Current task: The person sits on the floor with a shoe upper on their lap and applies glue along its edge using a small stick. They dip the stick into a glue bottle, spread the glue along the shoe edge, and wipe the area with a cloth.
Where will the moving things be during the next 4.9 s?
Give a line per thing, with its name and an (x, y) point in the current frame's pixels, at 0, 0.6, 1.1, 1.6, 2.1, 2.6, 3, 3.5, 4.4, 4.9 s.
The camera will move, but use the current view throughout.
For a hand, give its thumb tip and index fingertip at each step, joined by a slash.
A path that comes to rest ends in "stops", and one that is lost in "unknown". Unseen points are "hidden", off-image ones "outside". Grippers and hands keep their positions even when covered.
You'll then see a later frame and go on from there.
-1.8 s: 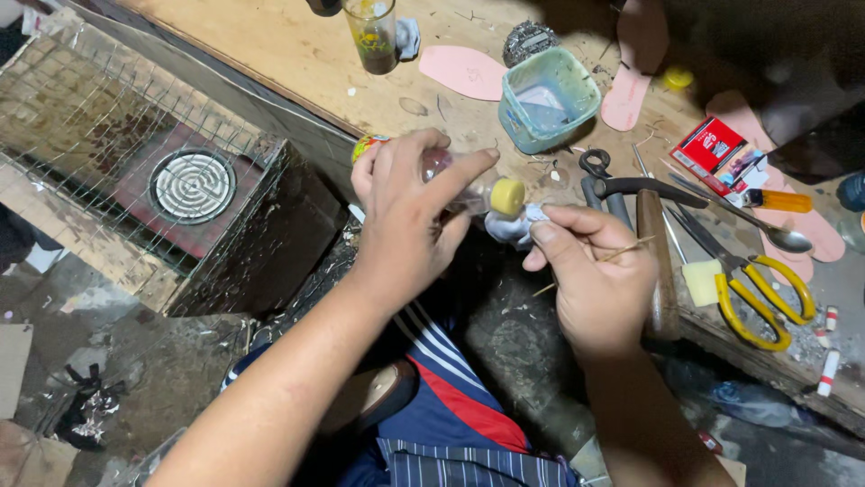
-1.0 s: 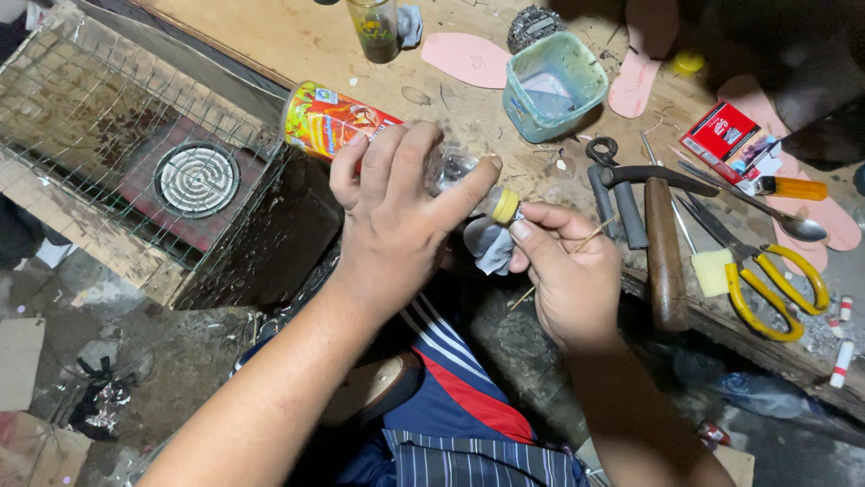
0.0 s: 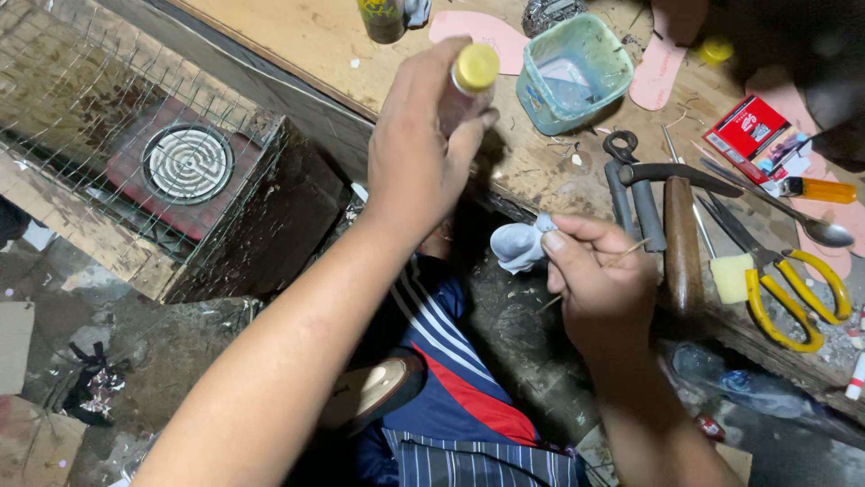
plastic bottle with red label and yellow cap: (459, 97) (467, 73) hidden hidden hidden hidden hidden hidden hidden hidden
pale blue-white cloth: (520, 245) (492, 295) (463, 329) (411, 332) (428, 323) (434, 317) (432, 313) (428, 315) (433, 308) (424, 315)
thin wooden stick: (597, 269) (567, 298) (512, 334) (435, 361) (427, 375) (423, 385) (420, 384) (445, 363) (436, 360) (440, 349)
black shoe on a wooden last: (365, 392) (365, 392) (287, 446) (271, 438) (267, 451) (254, 449) (256, 442) (263, 438) (267, 428) (269, 424)
left hand: (490, 117)/(468, 37) (508, 74)/outside (357, 388)/(337, 354) (352, 333)/(328, 325) (355, 343)/(330, 332) (351, 340)/(326, 332) (352, 340)/(326, 332) (357, 342)/(332, 334) (358, 333)/(333, 328) (357, 333)/(333, 327)
right hand: (553, 241)/(550, 223) (509, 302)/(507, 285) (465, 333)/(461, 320) (400, 354)/(399, 343) (402, 361)/(408, 356) (401, 367)/(407, 362) (396, 365)/(398, 359) (408, 351)/(408, 345) (409, 350)/(411, 346) (413, 343)/(414, 341)

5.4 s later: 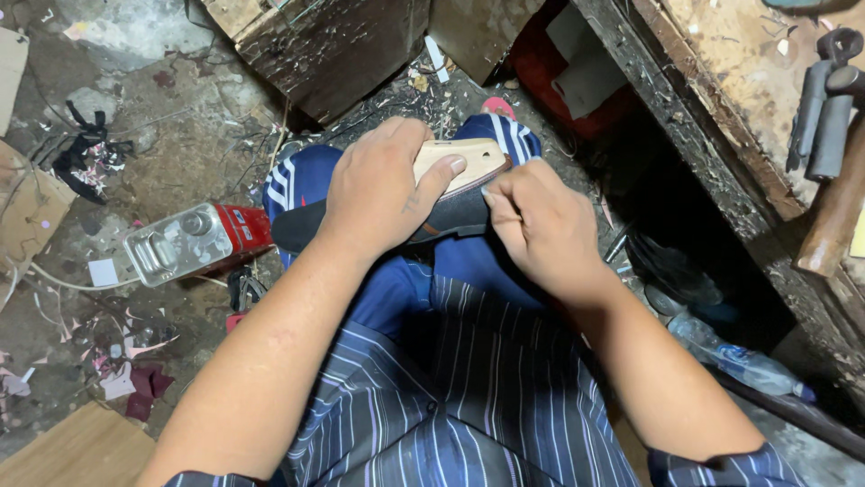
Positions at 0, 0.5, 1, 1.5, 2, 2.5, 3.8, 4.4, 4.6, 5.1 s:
pale blue-white cloth: (519, 179) (529, 174) (777, 110) (726, 98) stops
thin wooden stick: hidden hidden hidden hidden (582, 285) (632, 199) (602, 225) stops
black shoe on a wooden last: (393, 200) (393, 200) (400, 202) (395, 199) (385, 204) stops
left hand: (457, 163)/(426, 152) (459, 164)/(427, 148) (474, 229)/(467, 138) (473, 222)/(450, 130) (425, 247)/(458, 145) (417, 242)/(464, 162) (421, 237)/(468, 156) stops
right hand: (490, 201)/(496, 196) (494, 216)/(500, 210) outside/(863, 2) (534, 239)/(516, 223) (576, 228)/(577, 203) (512, 231)/(501, 220) (498, 232)/(500, 224) (501, 233)/(502, 226) stops

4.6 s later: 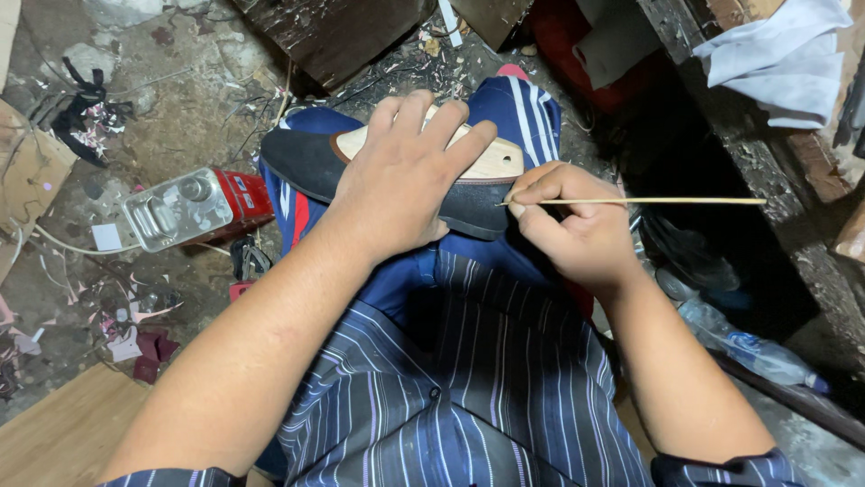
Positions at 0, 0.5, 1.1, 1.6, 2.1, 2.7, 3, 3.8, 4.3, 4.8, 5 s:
thin wooden stick: (632, 202) (635, 200) (630, 209) (633, 203) (638, 200) (632, 209) (629, 211) (628, 212) (614, 275) (593, 283) (595, 277)
black shoe on a wooden last: (393, 176) (394, 177) (394, 179) (396, 179) (396, 180) (395, 177) (396, 177) (396, 176) (394, 216) stops
left hand: (434, 215)/(490, 127) (434, 217)/(492, 127) (437, 220)/(493, 129) (436, 218)/(494, 131) (436, 220)/(494, 131) (438, 219)/(494, 128) (440, 223)/(494, 126) (439, 218)/(494, 127) (451, 248)/(470, 141) stops
right hand: (518, 211)/(521, 204) (520, 209)/(524, 205) (521, 211)/(525, 209) (523, 212)/(527, 208) (525, 212)/(530, 208) (524, 209)/(529, 205) (520, 213)/(524, 209) (523, 206)/(529, 202) (514, 226)/(528, 225) (505, 223)/(521, 224) (508, 218)/(525, 222)

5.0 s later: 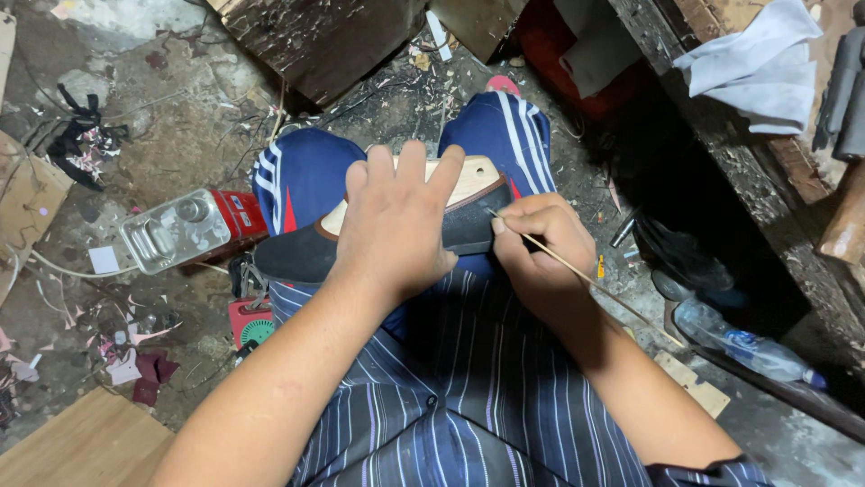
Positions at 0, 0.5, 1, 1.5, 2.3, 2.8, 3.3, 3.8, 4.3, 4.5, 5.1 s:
thin wooden stick: (587, 279) (585, 279) (578, 280) (577, 258) (572, 288) (655, 302) (584, 298) (503, 210) (492, 216) stops
left hand: (441, 251)/(455, 152) (443, 251)/(457, 147) (448, 260)/(462, 155) (449, 260)/(463, 155) (449, 258)/(458, 155) (448, 253)/(455, 146) (446, 246)/(444, 130) stops
right hand: (500, 224)/(516, 228) (504, 222)/(521, 226) (504, 231)/(515, 231) (508, 230)/(517, 231) (494, 232)/(504, 236) (562, 212)/(560, 194) (568, 219)/(564, 182) (508, 227)/(513, 211) (502, 229)/(504, 213) (497, 231)/(496, 212) (498, 233)/(497, 219)

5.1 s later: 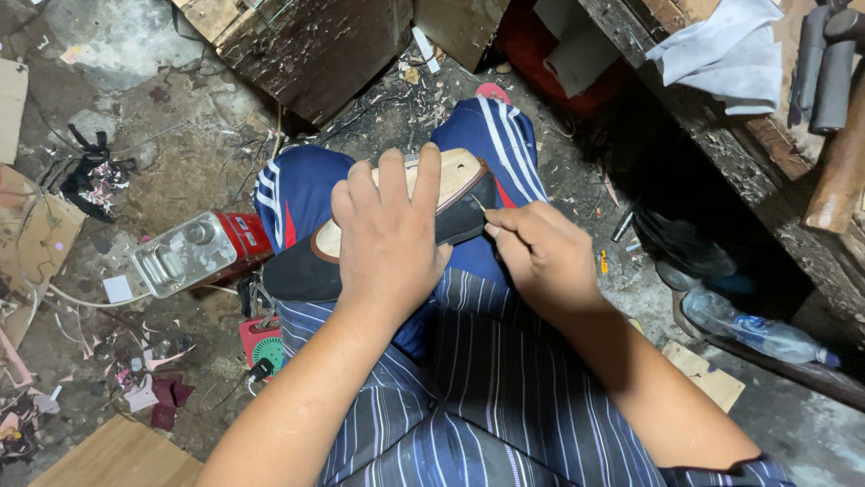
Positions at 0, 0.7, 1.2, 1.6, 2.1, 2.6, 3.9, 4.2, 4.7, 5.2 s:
right hand: (492, 229)/(490, 216) (492, 233)/(489, 216) (498, 226)/(486, 216) (501, 222)/(502, 207) (501, 229)/(496, 215) (501, 235)/(494, 220) (511, 218)/(498, 206) (494, 239)/(488, 222) stops

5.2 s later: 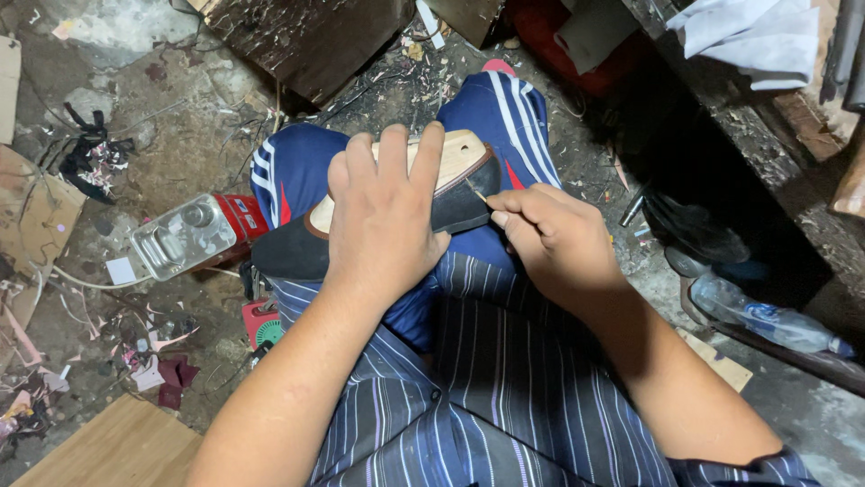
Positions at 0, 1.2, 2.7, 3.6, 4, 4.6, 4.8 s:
thin wooden stick: (481, 196) (483, 189) (516, 147) (421, 73) (386, 159) (376, 175) (372, 171)
black shoe on a wooden last: (378, 210) (378, 213) (379, 209) (369, 230) (348, 232) stops
left hand: (438, 234)/(437, 123) (439, 237)/(432, 125) (439, 235)/(434, 119) (352, 121)/(414, 54) (328, 131)/(369, 100) (335, 137)/(367, 114) (331, 139)/(363, 116)
right hand: (501, 218)/(493, 200) (499, 218)/(497, 199) (537, 175)/(522, 168) (440, 102)/(443, 90) (417, 187)/(411, 173) (402, 197)/(392, 183) (402, 197)/(393, 186)

